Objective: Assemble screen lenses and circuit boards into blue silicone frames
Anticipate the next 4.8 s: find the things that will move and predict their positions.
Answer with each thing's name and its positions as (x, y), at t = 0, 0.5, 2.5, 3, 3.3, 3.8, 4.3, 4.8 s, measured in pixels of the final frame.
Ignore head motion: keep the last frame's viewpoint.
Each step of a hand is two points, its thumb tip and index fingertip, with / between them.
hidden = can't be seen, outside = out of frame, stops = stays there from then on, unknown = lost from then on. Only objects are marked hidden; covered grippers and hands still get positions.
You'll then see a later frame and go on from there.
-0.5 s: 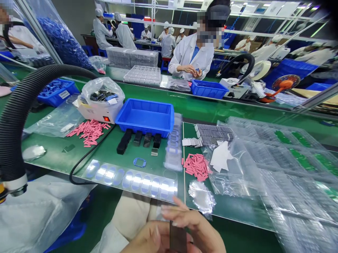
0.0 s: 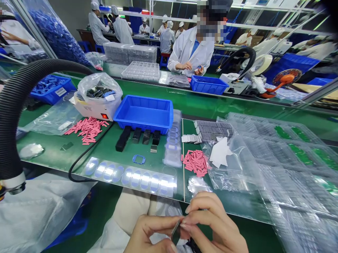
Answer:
dark glass LCD screen: (176, 233) (177, 236) hidden hidden hidden (173, 231) (170, 226) (167, 214)
blue silicone frame: (139, 160) (139, 160) (141, 158) (179, 214) (176, 220) (170, 231) (172, 227) (168, 215)

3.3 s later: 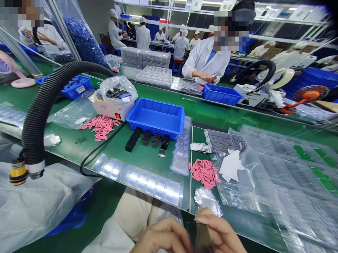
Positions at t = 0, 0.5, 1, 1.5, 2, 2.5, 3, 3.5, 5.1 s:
dark glass LCD screen: hidden (184, 240) (181, 234) (177, 221) (162, 209) (170, 237) outside (171, 252) hidden
blue silicone frame: (186, 227) (178, 238) (179, 232) (177, 216) (161, 205) (165, 231) outside (174, 247) hidden
white backlight panel: hidden hidden hidden hidden (193, 146) (184, 216) (186, 238) (183, 233) (170, 215)

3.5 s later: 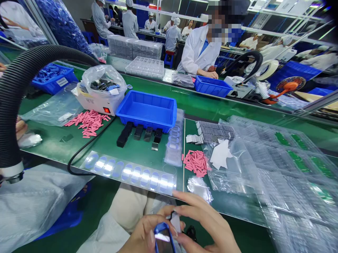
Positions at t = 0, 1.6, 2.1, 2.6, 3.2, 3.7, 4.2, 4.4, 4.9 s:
dark glass LCD screen: (164, 242) hidden (158, 218) (160, 240) (142, 238) outside outside outside outside
blue silicone frame: (164, 240) hidden (158, 218) (160, 239) (142, 238) outside outside outside outside
white backlight panel: (175, 223) (163, 207) (179, 203) (169, 217) (158, 216) (106, 210) (20, 200) (27, 208) (44, 193)
right hand: (177, 228)/(175, 215) (173, 213)/(169, 215) (185, 215)/(180, 218) (180, 231)/(177, 232) (187, 213)/(182, 214) (106, 213)/(94, 206) (22, 194)/(8, 207) (31, 201)/(22, 212) (46, 187)/(36, 197)

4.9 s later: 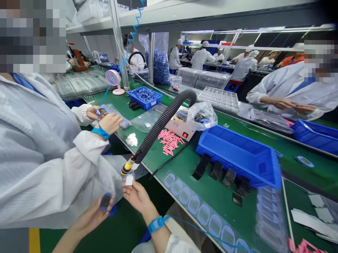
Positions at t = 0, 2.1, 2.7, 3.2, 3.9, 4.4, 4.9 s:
dark glass LCD screen: (105, 202) outside hidden hidden hidden hidden hidden
blue silicone frame: (105, 202) outside outside outside outside outside outside
white backlight panel: (129, 181) hidden outside outside outside outside outside
left hand: (108, 199)/(111, 195) outside outside unknown

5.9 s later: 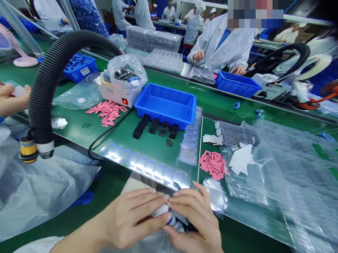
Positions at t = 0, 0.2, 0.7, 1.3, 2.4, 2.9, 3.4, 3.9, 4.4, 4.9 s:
dark glass LCD screen: hidden hidden (166, 174) (173, 174) (194, 159) (154, 175) (114, 191) (24, 221) (66, 183) (49, 181)
blue silicone frame: (167, 214) (160, 202) (166, 174) (173, 174) (194, 159) (182, 159) (114, 191) (24, 221) (66, 183) (49, 181)
white backlight panel: (162, 211) (157, 200) hidden hidden hidden hidden hidden hidden hidden hidden
blue-bordered clear lens: hidden hidden hidden hidden hidden (236, 155) (143, 190) (50, 176) (82, 165) (66, 189)
left hand: (155, 224)/(169, 216) (151, 211)/(166, 203) (163, 167)/(170, 166) (171, 167)/(179, 169) (193, 154)/(196, 150) (185, 159)/(185, 154) (107, 190)/(117, 184) (34, 219)/(25, 213) (61, 183)/(65, 174) (51, 185)/(51, 179)
right hand: (166, 219)/(168, 208) (167, 212)/(173, 189) (183, 196)/(178, 185) (217, 177)/(205, 157) (197, 172)/(199, 158) (226, 160)/(225, 152) (133, 187)/(126, 179) (52, 169)/(42, 179) (84, 162)/(77, 166) (67, 183)/(61, 191)

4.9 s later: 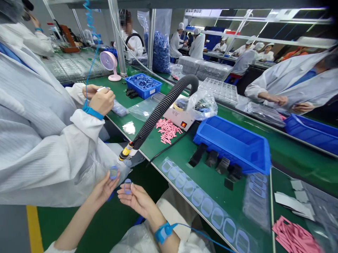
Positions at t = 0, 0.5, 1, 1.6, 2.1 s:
dark glass LCD screen: (114, 172) (179, 226) (254, 244) (268, 249) (269, 252)
blue silicone frame: (114, 172) (179, 226) (254, 244) (268, 249) (268, 250)
blue-bordered clear lens: (128, 187) (220, 237) outside outside outside
left hand: (114, 176)/(116, 171) (173, 217)/(178, 211) (242, 233)/(253, 231) (255, 237)/(261, 232) (265, 249)/(264, 234)
right hand: (132, 183)/(122, 187) (230, 230)/(204, 226) outside outside outside

